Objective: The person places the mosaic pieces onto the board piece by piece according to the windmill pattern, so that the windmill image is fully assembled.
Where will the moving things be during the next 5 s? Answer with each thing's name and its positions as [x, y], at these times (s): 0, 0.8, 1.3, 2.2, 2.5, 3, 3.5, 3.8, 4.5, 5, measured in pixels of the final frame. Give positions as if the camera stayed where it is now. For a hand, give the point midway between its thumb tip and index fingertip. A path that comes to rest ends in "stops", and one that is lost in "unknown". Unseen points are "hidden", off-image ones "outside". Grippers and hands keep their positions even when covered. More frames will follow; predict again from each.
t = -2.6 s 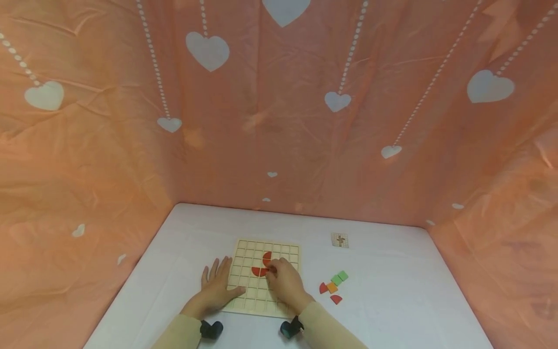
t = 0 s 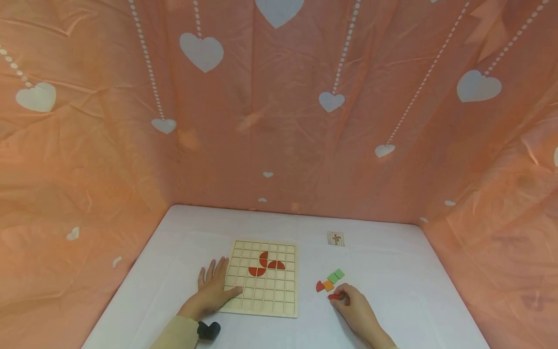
red quarter-circle piece: [334, 297] [299, 282] [277, 269] [271, 271] stops
right hand: [329, 299] [294, 282] [271, 271] [265, 275] [265, 277] [277, 279] [314, 283] [315, 286] [313, 286] [310, 287]

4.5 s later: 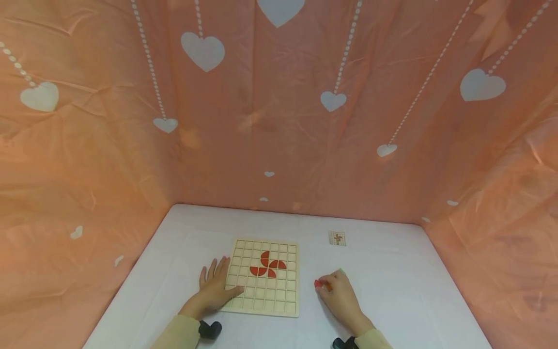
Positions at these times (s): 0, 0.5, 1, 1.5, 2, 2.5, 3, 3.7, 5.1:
red quarter-circle piece: [318, 284] [314, 285] [310, 287] [290, 281] [271, 283] stops
right hand: [315, 286] [312, 287] [306, 290] [287, 283] [268, 284] [267, 283] [270, 279] [271, 279] [342, 272]

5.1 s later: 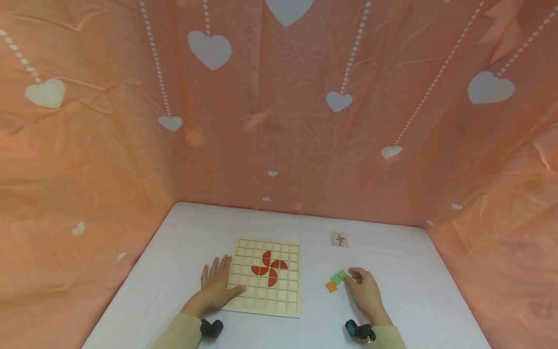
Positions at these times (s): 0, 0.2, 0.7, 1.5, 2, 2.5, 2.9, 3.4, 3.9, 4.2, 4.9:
green square piece: [342, 274] [342, 274] [342, 274] [342, 275] [343, 275] [339, 272] [289, 278] [264, 287] [264, 284] stops
right hand: [344, 274] [344, 274] [343, 275] [342, 277] [343, 279] [338, 274] [287, 278] [261, 286] [261, 285] [259, 282] [265, 282]

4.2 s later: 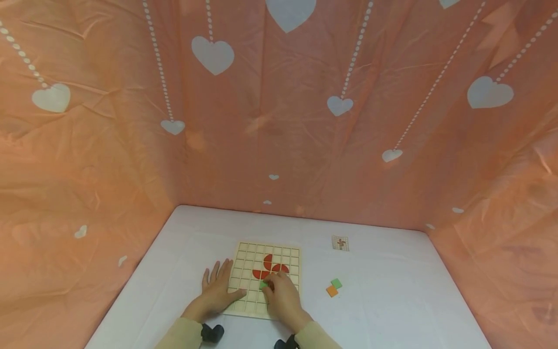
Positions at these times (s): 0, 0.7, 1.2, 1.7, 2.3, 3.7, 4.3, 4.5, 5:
orange square piece: [331, 291] [331, 291] [331, 290] [331, 289] [331, 289] [330, 291] [304, 289] [285, 293] [263, 295]
right hand: [260, 285] [266, 285] [319, 278] [328, 288] [328, 292] [329, 295] [302, 292] [282, 296] [260, 297]

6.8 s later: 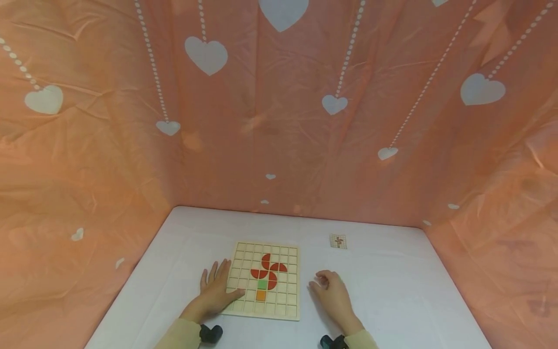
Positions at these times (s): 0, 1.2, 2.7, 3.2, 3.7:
green square piece: hidden [335, 281] [274, 295] [259, 304] [258, 307]
right hand: [309, 281] [332, 282] [271, 295] [256, 303] [255, 307]

